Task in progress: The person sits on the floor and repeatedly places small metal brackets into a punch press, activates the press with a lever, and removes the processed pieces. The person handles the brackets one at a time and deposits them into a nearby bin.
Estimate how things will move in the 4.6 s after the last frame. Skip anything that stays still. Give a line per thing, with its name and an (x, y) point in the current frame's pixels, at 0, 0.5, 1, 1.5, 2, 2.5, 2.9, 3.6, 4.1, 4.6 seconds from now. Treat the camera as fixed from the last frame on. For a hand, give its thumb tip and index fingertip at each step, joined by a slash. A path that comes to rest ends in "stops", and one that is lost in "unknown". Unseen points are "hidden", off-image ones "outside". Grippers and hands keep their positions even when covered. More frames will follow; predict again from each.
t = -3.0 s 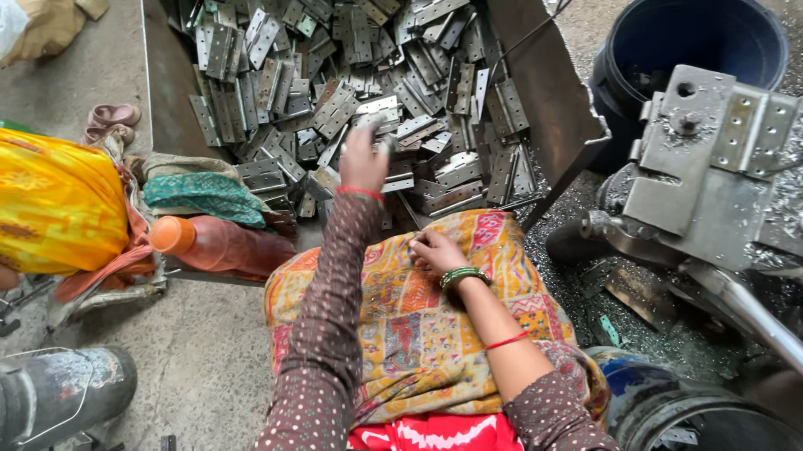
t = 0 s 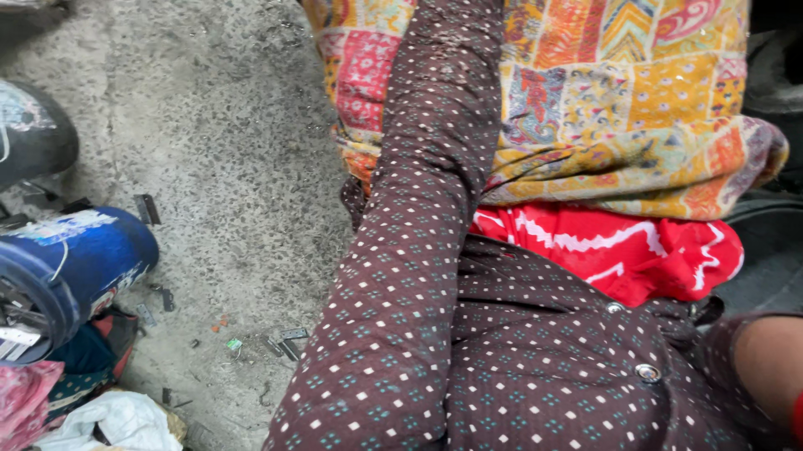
metal press lever: hidden hidden hidden outside outside (768, 124) (780, 129) (737, 140) (733, 137) outside

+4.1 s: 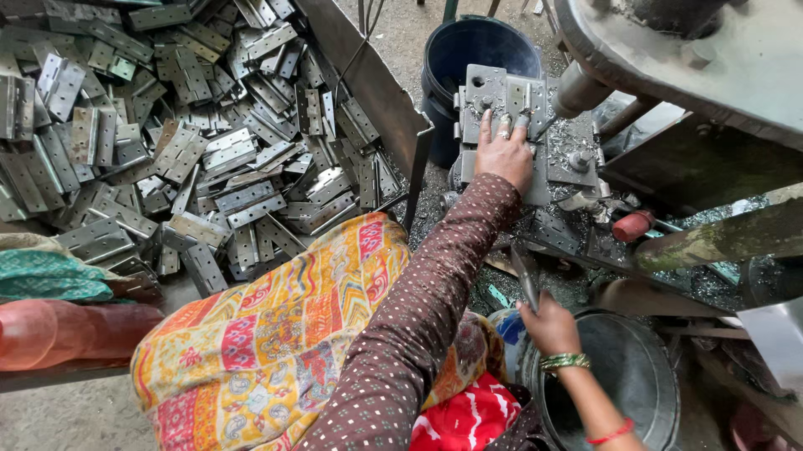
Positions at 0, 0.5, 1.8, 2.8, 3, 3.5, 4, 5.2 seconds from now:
metal press lever: (526, 282) (545, 267) (539, 267) (546, 268) (530, 283) (532, 281) (568, 252) (541, 264)
steel hinge: (526, 106) (529, 188) (528, 156) (525, 133) (526, 125) (530, 109) stops
steel hinge: hidden hidden hidden hidden hidden hidden (316, 203) (523, 187)
left hand: (530, 148)/(523, 151) (526, 222)/(521, 204) (528, 175)/(518, 158) (523, 161)/(523, 162) (523, 164)/(519, 163) (526, 164)/(529, 162) (331, 206)/(318, 192) (528, 211)/(513, 191)
right hand: (521, 298)/(544, 307) (557, 260)/(574, 253) (551, 276)/(571, 265) (535, 287)/(558, 291) (519, 298)/(543, 304) (525, 296)/(551, 308) (561, 276)/(587, 287) (527, 279)/(554, 283)

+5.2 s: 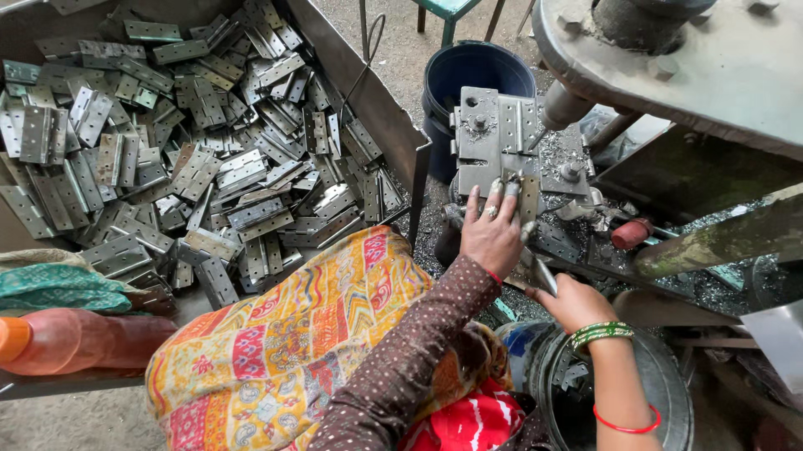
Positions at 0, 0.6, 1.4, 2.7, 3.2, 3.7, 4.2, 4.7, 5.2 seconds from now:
metal press lever: (543, 274) (534, 292) (539, 286) (541, 268) (538, 267) (546, 279) (530, 292) (533, 285) (542, 283)
steel hinge: (521, 127) (519, 115) (517, 103) hidden hidden hidden hidden hidden hidden
steel hinge: (521, 198) (524, 165) (523, 151) (524, 181) (498, 165) (522, 184) (523, 166) (524, 152) (519, 139)
left hand: (527, 221)/(512, 203) (527, 186)/(515, 166) (522, 184)/(522, 184) (523, 213)/(517, 200) (542, 187)/(538, 179) (523, 208)/(512, 191) (524, 199)/(516, 183) (526, 181)/(517, 180) (521, 176)/(516, 182)
right hand: (529, 289)/(557, 293) (524, 305)/(545, 316) (529, 301)/(549, 306) (550, 266)/(567, 262) (556, 268)/(572, 263) (557, 271)/(570, 270) (524, 310)/(545, 309) (526, 303)/(550, 305) (533, 298)/(555, 299)

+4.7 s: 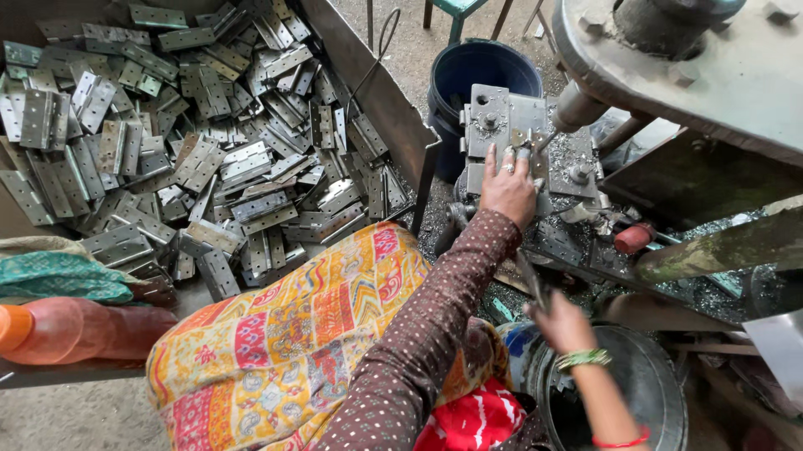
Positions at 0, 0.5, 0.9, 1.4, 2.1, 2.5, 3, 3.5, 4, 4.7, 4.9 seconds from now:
metal press lever: (533, 286) (543, 284) (553, 281) (557, 280) (552, 273) (550, 282) (539, 285) (547, 280) (551, 276) (534, 294) (537, 286)
steel hinge: (531, 153) (526, 140) (530, 129) (528, 127) (528, 127) (528, 127) (528, 118) (528, 109) (528, 100) hidden hidden
steel hinge: (344, 223) (344, 223) (344, 223) (344, 223) (379, 186) (518, 182) (531, 170) (529, 160) (525, 152) (529, 128) (528, 124)
left hand: (532, 182)/(522, 180) (526, 177)/(521, 182) (528, 182)/(521, 189) (499, 194)/(497, 173) (378, 199)/(387, 175) (530, 206)/(504, 178) (538, 191)/(519, 171) (531, 184)/(522, 179) (527, 176)/(522, 179) (530, 166)/(526, 170) (526, 166)/(520, 174)
right hand: (526, 304)/(550, 306) (534, 299)/(555, 301) (544, 299)/(566, 310) (547, 298)/(569, 308) (545, 291)/(566, 309) (535, 289)/(556, 303) (530, 300)/(551, 305) (539, 297)/(561, 305) (542, 291)/(563, 309) (522, 309)/(542, 316) (526, 303)/(550, 310)

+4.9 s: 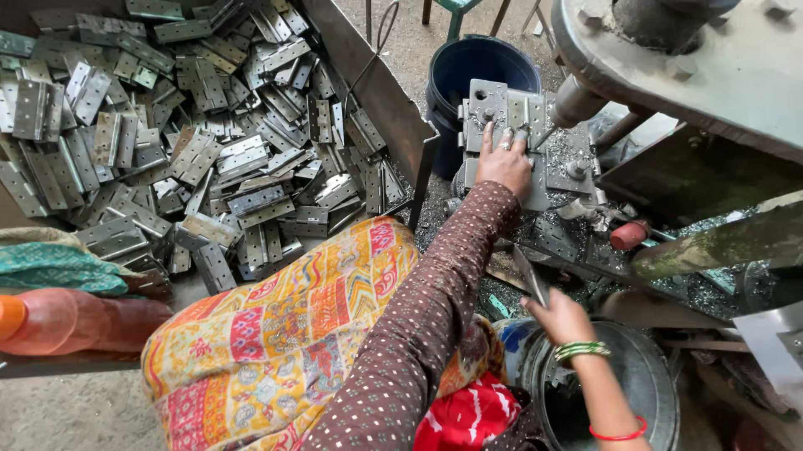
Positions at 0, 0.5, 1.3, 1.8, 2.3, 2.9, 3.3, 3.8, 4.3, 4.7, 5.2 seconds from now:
metal press lever: (533, 282) (544, 273) (548, 277) (527, 288) (529, 288) (528, 287) (534, 282) (556, 273) (557, 273) (544, 280) (540, 274)
steel hinge: (526, 120) (549, 219) (528, 189) (526, 170) (527, 153) (527, 135) (528, 120) stops
steel hinge: (305, 222) (305, 222) (305, 222) (305, 222) (305, 222) (305, 222) (305, 222) (305, 222) (305, 218) (390, 165) (521, 182)
left hand: (523, 163)/(518, 171) (533, 226)/(533, 215) (539, 213)/(517, 192) (524, 196)/(518, 178) (526, 183)/(519, 183) (527, 175)/(520, 175) (535, 161)/(526, 159) (387, 195)/(382, 184) (327, 201)/(319, 194) (378, 177)/(377, 152) (516, 218)/(486, 192)
right hand: (522, 299)/(546, 306) (560, 265)/(577, 259) (557, 267)/(573, 263) (516, 304)/(536, 302) (518, 303)/(537, 311) (517, 308)/(537, 313) (528, 300)/(554, 306) (546, 292)/(570, 306) (545, 288)/(569, 304) (532, 292)/(553, 304) (528, 286)/(554, 298)

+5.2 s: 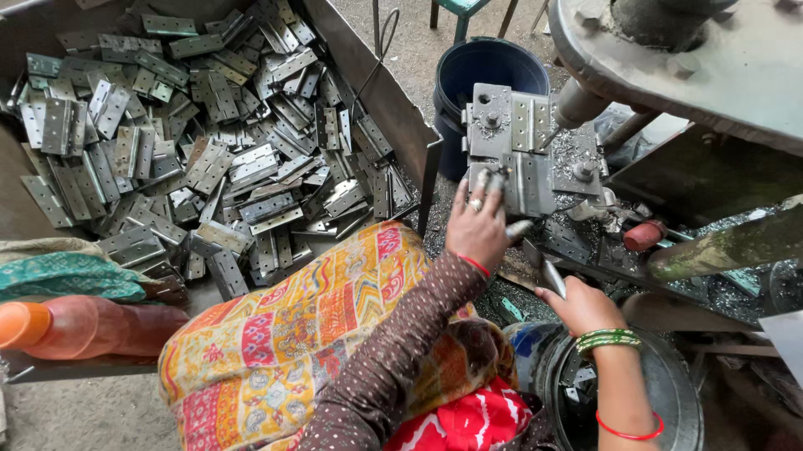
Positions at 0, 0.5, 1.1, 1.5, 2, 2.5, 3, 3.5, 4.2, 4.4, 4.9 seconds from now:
metal press lever: (552, 277) (559, 280) (556, 281) (554, 282) (549, 287) (543, 287) (554, 277) (557, 279) (540, 288) stops
steel hinge: (531, 124) (531, 117) (531, 105) (532, 105) hidden hidden hidden hidden hidden hidden hidden
steel hinge: (527, 184) (533, 169) (533, 154) (533, 158) (532, 137) (531, 121) (552, 219) (524, 176) (534, 170) (533, 164) (535, 153)
left hand: (525, 221)/(494, 195) (545, 199)/(523, 177) (540, 181)/(528, 175) (530, 182)/(524, 183) (532, 177)/(524, 178) (531, 160)/(525, 159) (541, 233)/(538, 226) (528, 188)/(518, 156) (546, 194)/(526, 169) (535, 194)/(527, 173) (538, 188)/(531, 186)
right hand: (539, 289)/(566, 301) (548, 289)/(574, 299) (545, 298)/(569, 308) (543, 299)/(565, 307) (537, 305)/(562, 314) (532, 303)/(558, 315) (568, 268)/(586, 263) (568, 268)/(589, 262) (533, 307)/(560, 293) (527, 310)/(553, 304) (528, 313)/(548, 317)

